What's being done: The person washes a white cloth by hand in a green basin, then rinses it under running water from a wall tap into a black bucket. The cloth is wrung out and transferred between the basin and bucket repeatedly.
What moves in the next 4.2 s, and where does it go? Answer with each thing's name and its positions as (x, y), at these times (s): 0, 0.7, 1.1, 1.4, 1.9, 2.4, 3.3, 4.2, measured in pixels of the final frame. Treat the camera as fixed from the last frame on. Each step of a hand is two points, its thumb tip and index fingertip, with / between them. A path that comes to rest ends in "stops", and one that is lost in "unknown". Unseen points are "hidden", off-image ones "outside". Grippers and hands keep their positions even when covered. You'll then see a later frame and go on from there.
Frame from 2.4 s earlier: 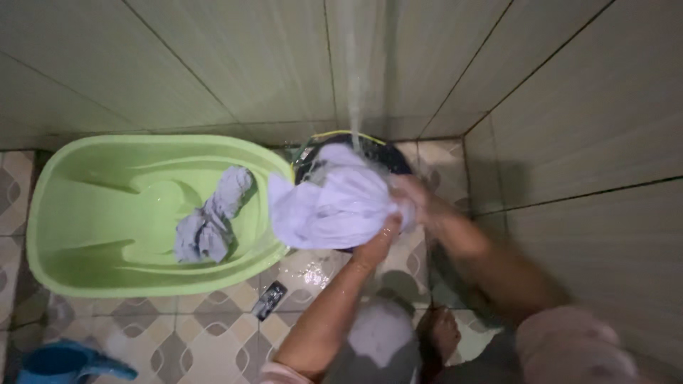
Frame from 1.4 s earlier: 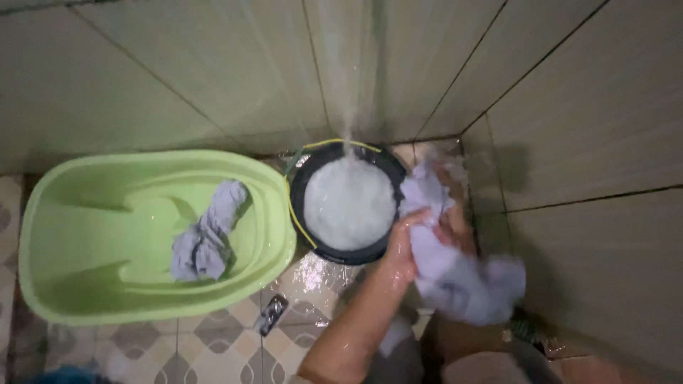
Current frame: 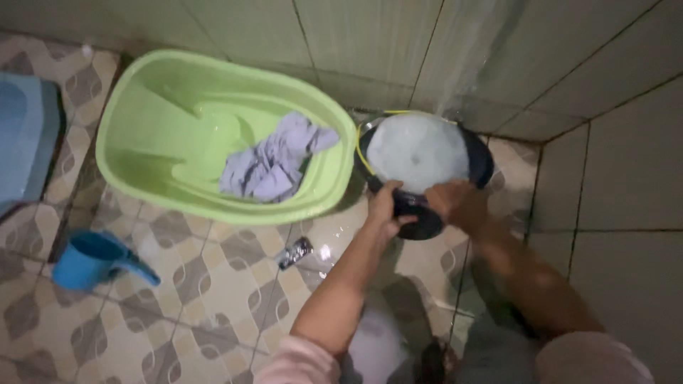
white cloth: (286, 158) (286, 158) (286, 158) (286, 158) (286, 158) (286, 158) (414, 176) (383, 177)
black bucket with yellow handle: (424, 171) (474, 213) (519, 189) (463, 168) (423, 171) stops
left hand: (399, 190)/(391, 187) (410, 213)/(423, 218) (437, 213)/(452, 241) (403, 210)/(402, 202) (378, 194)/(355, 167) (298, 192)/(294, 187) (355, 161)/(369, 162) (287, 193)/(284, 181)
right hand: (427, 204)/(435, 205) (429, 226)/(441, 204) (433, 229)/(431, 202) (431, 226)/(434, 219) (408, 233)/(407, 218) (305, 155)/(284, 138) (407, 187)/(404, 127) (287, 148)/(287, 145)

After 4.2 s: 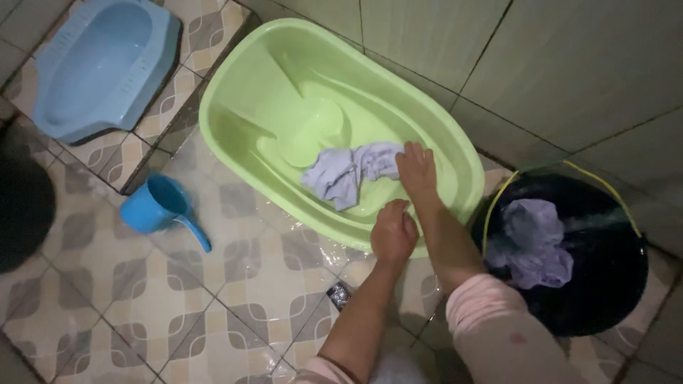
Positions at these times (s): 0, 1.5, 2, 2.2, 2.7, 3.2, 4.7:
white cloth: (354, 171) (572, 268) (581, 251) (571, 250) (554, 251) (585, 268) (566, 257)
left hand: (405, 215)/(406, 202) (498, 288)/(498, 275) (501, 271)/(493, 265) (497, 281)/(489, 267) (495, 269)/(494, 258) (509, 302)/(522, 254) (521, 278)/(510, 272)
right hand: (403, 161)/(402, 157) (501, 279)/(503, 243) (507, 258)/(526, 219) (490, 253)/(498, 221) (491, 271)/(491, 256) (510, 278)/(520, 252) (524, 247)/(536, 239)

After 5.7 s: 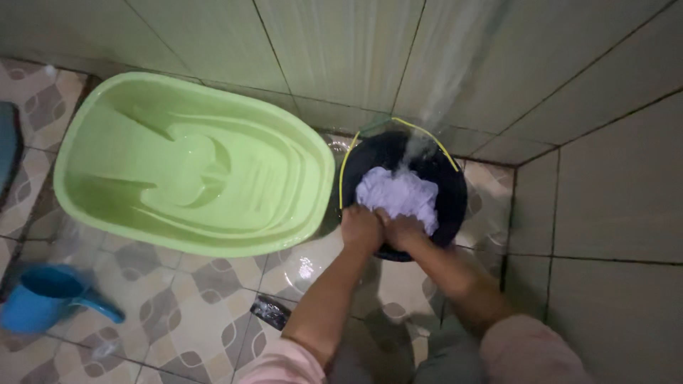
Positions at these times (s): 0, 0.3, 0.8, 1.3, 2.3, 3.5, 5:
white cloth: (398, 198) (397, 193) (412, 211) (405, 204) (403, 213) (414, 208) (411, 212)
left hand: (375, 227)/(368, 217) (383, 234)/(375, 223) (407, 211)/(404, 185) (380, 220)/(378, 206) (368, 194)/(370, 191) (388, 209)/(388, 198) (367, 205)/(363, 188)
right hand: (384, 236)/(380, 212) (385, 229)/(373, 207) (452, 211)/(429, 195) (396, 237)/(395, 205) (432, 206)/(412, 193) (439, 184)/(435, 172) (442, 193)/(453, 173)

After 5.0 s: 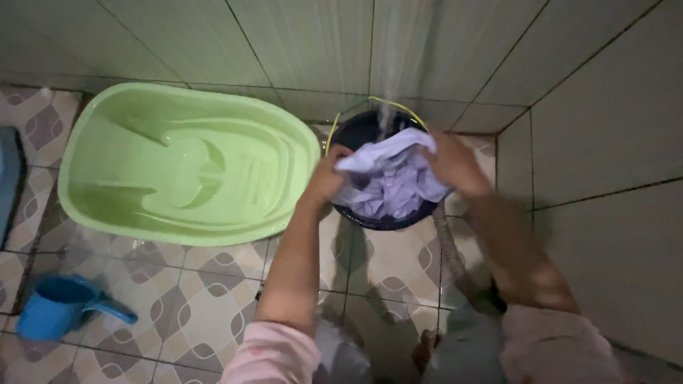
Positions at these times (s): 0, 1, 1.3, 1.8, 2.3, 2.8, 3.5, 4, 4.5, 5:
white cloth: (392, 174) (376, 180) (375, 177) (393, 153) (401, 94) (372, 185) (376, 183) (398, 129) (418, 100) (382, 168)
left hand: (350, 173)/(345, 158) (375, 213)/(366, 199) (369, 204)/(365, 196) (327, 120)/(328, 98) (333, 83)/(343, 65) (373, 210)/(369, 191) (370, 210)/(373, 196) (357, 86)/(376, 77) (330, 53)/(324, 39) (385, 201)/(368, 166)
right hand: (417, 150)/(426, 130) (383, 188)/(386, 177) (393, 179)/(390, 171) (468, 115)/(449, 97) (447, 69)/(455, 39) (391, 203)/(392, 181) (390, 186)/(394, 183) (486, 79)/(444, 55) (494, 28)/outside (389, 199)/(388, 190)

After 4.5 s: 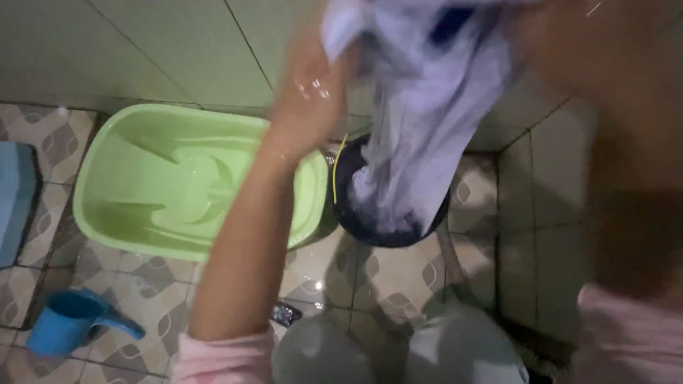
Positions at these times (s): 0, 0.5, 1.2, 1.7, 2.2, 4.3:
white cloth: (427, 101) (391, 177) (388, 186) (410, 163) (420, 123) (417, 92)
left hand: (345, 57)/(340, 45) (394, 208)/(378, 174) (383, 203)/(381, 193) (362, 140)/(367, 128) (370, 100)/(369, 90) (360, 61)/(360, 59)
right hand: (498, 34)/outside (398, 208)/(397, 199) (405, 199)/(406, 191) (475, 120)/(474, 110) unknown

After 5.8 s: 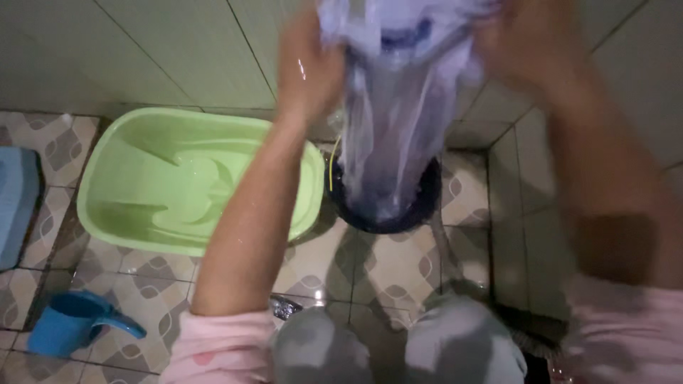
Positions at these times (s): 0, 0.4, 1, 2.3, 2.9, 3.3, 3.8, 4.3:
white cloth: (400, 96) (400, 83) (382, 200) (396, 103) (386, 192) (382, 191) (414, 109) (405, 90)
left hand: (340, 69)/(339, 48) (354, 73)/(349, 43) (376, 219)/(371, 217) (366, 112)/(330, 63) (373, 224)/(371, 221) (370, 215)/(374, 207) (370, 100)/(370, 72) (369, 65)/(365, 31)

